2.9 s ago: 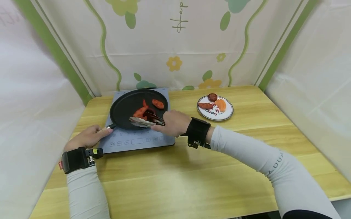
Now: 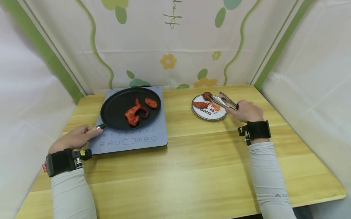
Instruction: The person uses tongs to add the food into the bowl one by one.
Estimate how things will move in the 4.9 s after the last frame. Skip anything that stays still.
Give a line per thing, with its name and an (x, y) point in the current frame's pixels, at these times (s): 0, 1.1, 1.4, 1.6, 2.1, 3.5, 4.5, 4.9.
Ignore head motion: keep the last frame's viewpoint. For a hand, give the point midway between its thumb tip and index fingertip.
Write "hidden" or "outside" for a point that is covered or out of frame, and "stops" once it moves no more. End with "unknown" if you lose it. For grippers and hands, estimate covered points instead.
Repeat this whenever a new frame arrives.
orange pumpkin slice: (216, 106) (216, 106) (216, 106) (216, 106) (219, 104) (217, 100) (215, 99) (212, 97)
right hand: (233, 110) (228, 111) (228, 111) (229, 112) (230, 111) (231, 105) (227, 103) (225, 103)

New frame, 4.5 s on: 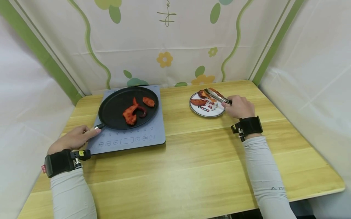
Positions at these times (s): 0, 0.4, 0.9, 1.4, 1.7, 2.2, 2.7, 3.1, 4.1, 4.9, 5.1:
metal tongs with black grips: (219, 97) (217, 96) (214, 96) (209, 95) (204, 92) (196, 92) (186, 91) (179, 91) (156, 88) (147, 89) (146, 90)
orange pumpkin slice: (211, 96) (209, 94) (206, 93) (201, 93) (195, 91) (187, 90) (178, 90) (171, 90) (146, 89) (138, 89) (137, 90)
right hand: (225, 100) (223, 100) (220, 100) (215, 101) (210, 99) (202, 97) (193, 96) (187, 97) (162, 92) (153, 94) (153, 95)

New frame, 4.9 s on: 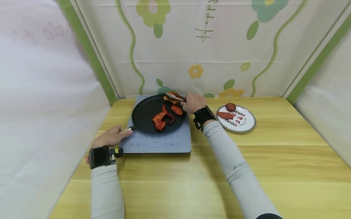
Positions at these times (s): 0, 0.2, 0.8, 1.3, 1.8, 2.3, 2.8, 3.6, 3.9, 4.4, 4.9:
metal tongs with black grips: (177, 98) (176, 98) (176, 97) (178, 98) (185, 105) (191, 116) (207, 126) (230, 128) (237, 126) (240, 123) (239, 120)
right hand: (183, 103) (183, 104) (183, 104) (187, 105) (193, 110) (201, 123) (215, 133) (239, 135) (246, 135) (253, 132) (250, 128)

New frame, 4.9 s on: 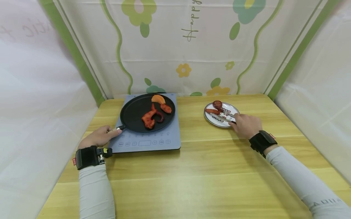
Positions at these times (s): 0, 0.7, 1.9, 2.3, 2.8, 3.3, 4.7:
metal tongs with black grips: (225, 116) (221, 114) (223, 115) (223, 115) (221, 114) (219, 113) (211, 112)
small reddish chicken wing: (213, 111) (213, 109) (213, 107) (212, 107) (211, 107) (209, 105) (198, 105)
right hand: (236, 124) (231, 121) (232, 122) (232, 122) (230, 121) (227, 120) (218, 119)

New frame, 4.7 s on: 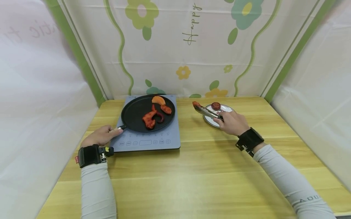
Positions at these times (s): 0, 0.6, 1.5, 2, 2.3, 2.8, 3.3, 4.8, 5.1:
metal tongs with black grips: (210, 113) (203, 113) (194, 117) (187, 119) (182, 120) (172, 120) (164, 120) (144, 120) (141, 120)
small reddish chicken wing: (197, 105) (190, 105) (179, 110) (171, 112) (166, 112) (157, 112) (148, 114) (132, 117) (132, 118)
right hand: (217, 120) (213, 122) (204, 125) (197, 127) (193, 127) (183, 127) (174, 127) (154, 126) (152, 126)

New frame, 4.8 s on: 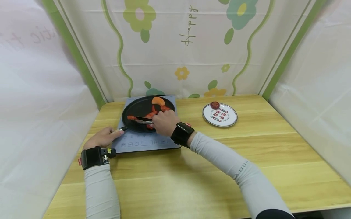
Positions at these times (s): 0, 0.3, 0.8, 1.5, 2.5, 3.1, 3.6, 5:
metal tongs with black grips: (145, 120) (142, 121) (141, 121) (145, 123) (158, 122) (173, 120) (187, 122) (207, 128)
right hand: (155, 126) (153, 126) (151, 126) (154, 129) (168, 127) (185, 127) (197, 130) (217, 137)

